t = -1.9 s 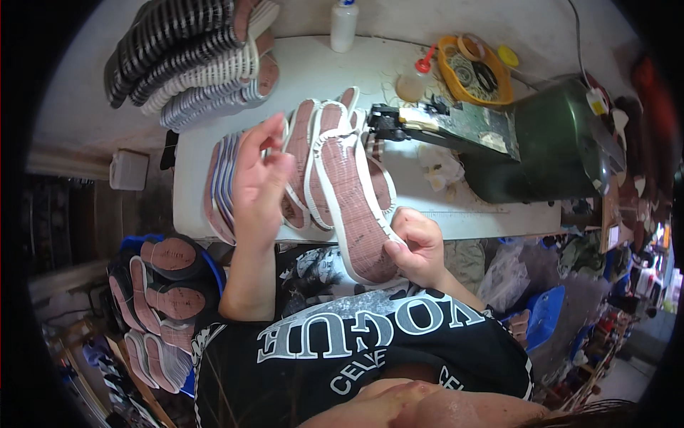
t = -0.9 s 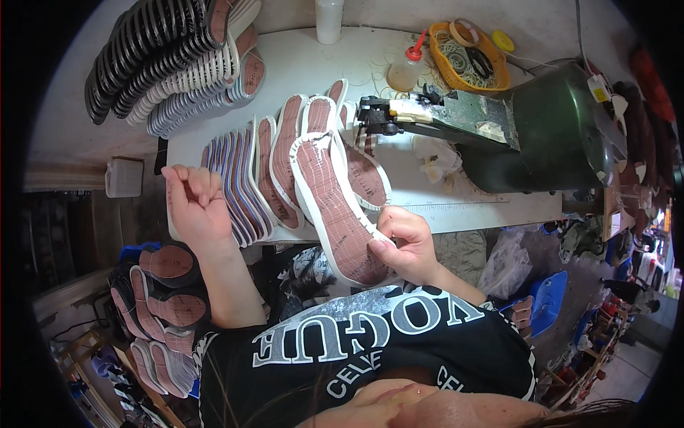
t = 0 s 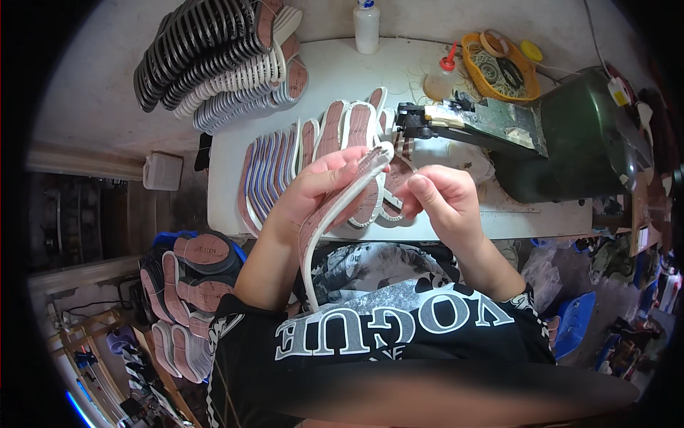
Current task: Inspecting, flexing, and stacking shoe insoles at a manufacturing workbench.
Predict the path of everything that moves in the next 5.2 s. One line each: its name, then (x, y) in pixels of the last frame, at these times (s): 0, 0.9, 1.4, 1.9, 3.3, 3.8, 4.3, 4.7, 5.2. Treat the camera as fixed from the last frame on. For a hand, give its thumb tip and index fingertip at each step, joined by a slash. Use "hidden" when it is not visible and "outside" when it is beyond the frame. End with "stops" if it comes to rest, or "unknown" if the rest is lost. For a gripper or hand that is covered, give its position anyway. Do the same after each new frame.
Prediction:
pink insole with white trim: (333, 209) (400, 224) (320, 193) (324, 135) (283, 137) (295, 129) (270, 135) (256, 153) (261, 155)
left hand: (357, 156)/(386, 167) (339, 143)/(411, 204) (299, 230)/(363, 173) (331, 141)/(358, 105) (327, 144)/(307, 98) (331, 125)/(324, 99) (321, 125)/(299, 100) (283, 140)/(283, 104) (271, 144)/(287, 105)
right hand: (405, 190)/(401, 190) (433, 189)/(451, 190) (512, 127)/(473, 40) (458, 174)/(441, 147) (372, 224)/(375, 209) (373, 203)/(382, 188) (366, 207)/(376, 194) (352, 228)/(363, 207) (348, 228)/(359, 154)

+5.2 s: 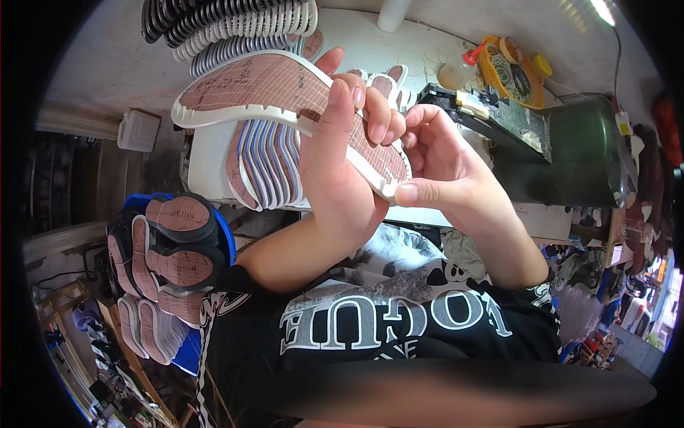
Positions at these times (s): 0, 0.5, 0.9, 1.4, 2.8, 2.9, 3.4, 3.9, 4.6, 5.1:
pink insole with white trim: (305, 96) (311, 95) (319, 95) (333, 98) (307, 97) (309, 95) (308, 103) (329, 107) (365, 113) (364, 109)
left hand: (334, 83)/(344, 50) (320, 77)/(348, 55) (329, 77)/(360, 61) (336, 76)/(375, 66) (315, 84)/(362, 57) (315, 81)/(366, 57) (316, 98)/(358, 66) (292, 101)/(366, 71) (320, 81)/(404, 74) (313, 80)/(392, 68)
right hand: (401, 195)/(405, 121) (421, 193)/(420, 135) (406, 211)/(416, 188) (414, 209)/(421, 199) (402, 225)/(412, 208) (401, 225)/(412, 205) (391, 221)/(410, 130) (387, 198)/(395, 114) (450, 190)/(462, 164) (470, 183)/(467, 179)

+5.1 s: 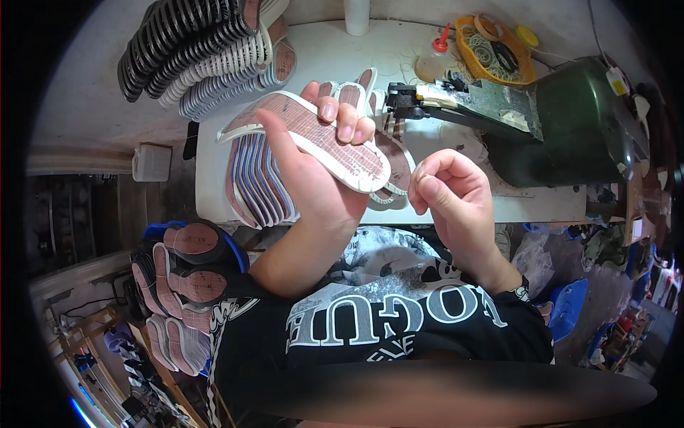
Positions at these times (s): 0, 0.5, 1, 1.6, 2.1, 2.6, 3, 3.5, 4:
pink insole with white trim: (315, 128) (315, 126) (280, 116) (266, 124) (290, 159) (331, 124) (367, 124) (340, 91) (340, 91)
left hand: (255, 118)/(325, 85) (267, 108)/(330, 89) (297, 100)/(320, 102) (303, 103)/(310, 105) (297, 147)/(303, 140) (320, 112)/(316, 118) (365, 107)/(368, 99) (359, 131)/(377, 79) (226, 117)/(206, 117)
right hand: (424, 183)/(424, 180) (453, 154)/(454, 172) (428, 173)/(415, 173) (380, 162)/(376, 142) (454, 166)/(451, 182) (454, 176)/(441, 191) (414, 198)/(401, 196) (374, 194)/(362, 126) (363, 176)/(355, 170)

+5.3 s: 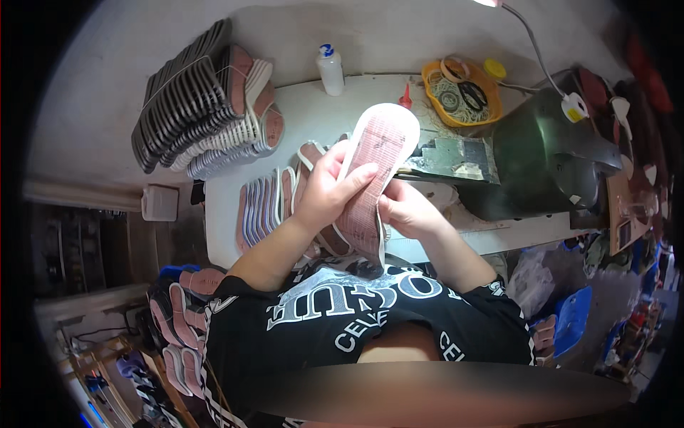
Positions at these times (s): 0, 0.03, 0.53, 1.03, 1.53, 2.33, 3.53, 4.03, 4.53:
pink insole with white trim: (369, 182) (368, 179) (364, 156) (381, 160) (382, 156) (371, 152) (375, 193) (385, 184) (345, 183)
left hand: (372, 166)/(373, 150) (371, 165)/(371, 149) (374, 144)/(367, 130) (386, 147)/(374, 137) (387, 136)/(375, 131) (376, 163)/(370, 143) (384, 167)/(371, 191) (382, 172)/(364, 187) (340, 213)/(342, 189)
right hand: (380, 188)/(355, 183) (379, 190)/(360, 190) (372, 215)/(366, 212) (391, 210)/(382, 206) (389, 216)/(378, 222) (381, 184)/(367, 181) (381, 204)/(374, 195) (389, 218)/(383, 212) (375, 246)/(367, 230)

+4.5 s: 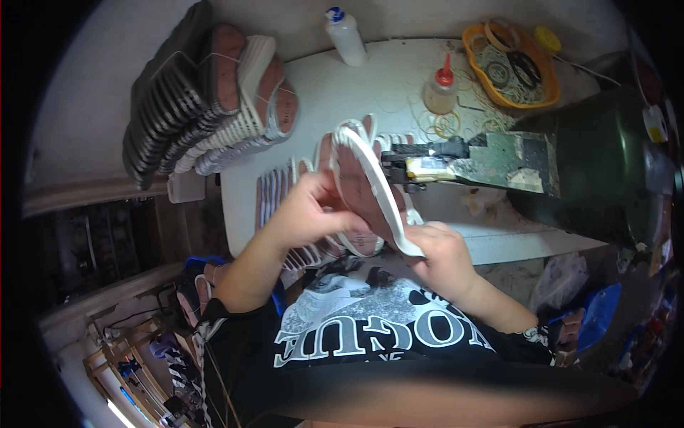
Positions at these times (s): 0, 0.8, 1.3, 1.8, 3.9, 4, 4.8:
pink insole with white trim: (369, 190) (406, 203) (416, 191) (420, 161) (414, 223) (416, 222) (422, 176)
left hand: (362, 229)/(366, 198) (393, 200)/(393, 180) (405, 154)/(395, 162) (401, 99)/(380, 121) (431, 167)/(409, 197) (433, 168)/(410, 199) (409, 105)/(386, 137)
right hand: (406, 257)/(398, 239) (414, 272)/(411, 259) (417, 277)/(410, 276) (430, 219)/(415, 222) (434, 182)/(421, 195) (433, 187)/(421, 201) (445, 187)/(425, 187)

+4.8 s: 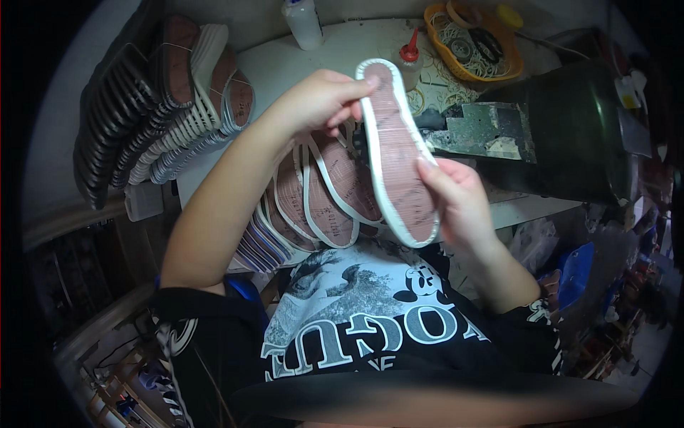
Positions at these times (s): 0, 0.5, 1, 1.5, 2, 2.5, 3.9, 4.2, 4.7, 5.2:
pink insole with white trim: (397, 153) (321, 190) (350, 183) (357, 189) (363, 193) (403, 190) (285, 195) (285, 195) (285, 195) hidden
pink insole with white trim: (225, 220) (225, 220) (225, 220) (225, 220) (225, 220) (225, 220) (217, 230) (299, 193) (370, 200) (354, 157)
left hand: (380, 81)/(356, 115) (317, 160)/(318, 135) (361, 188)/(352, 165) (361, 175)/(352, 150) (364, 163)/(359, 141) (392, 126)/(367, 122) (221, 224)/(195, 224) (311, 205)/(298, 172) (377, 199)/(381, 168) (361, 123)/(349, 104)
right hand: (424, 162)/(402, 164) (343, 206)/(359, 184) (385, 210)/(392, 202) (384, 196)/(405, 189) (394, 195)/(399, 196) (422, 239)/(410, 225) (342, 249)/(328, 228) (356, 229)/(354, 222) (374, 239)/(354, 222) (391, 224)/(373, 215)

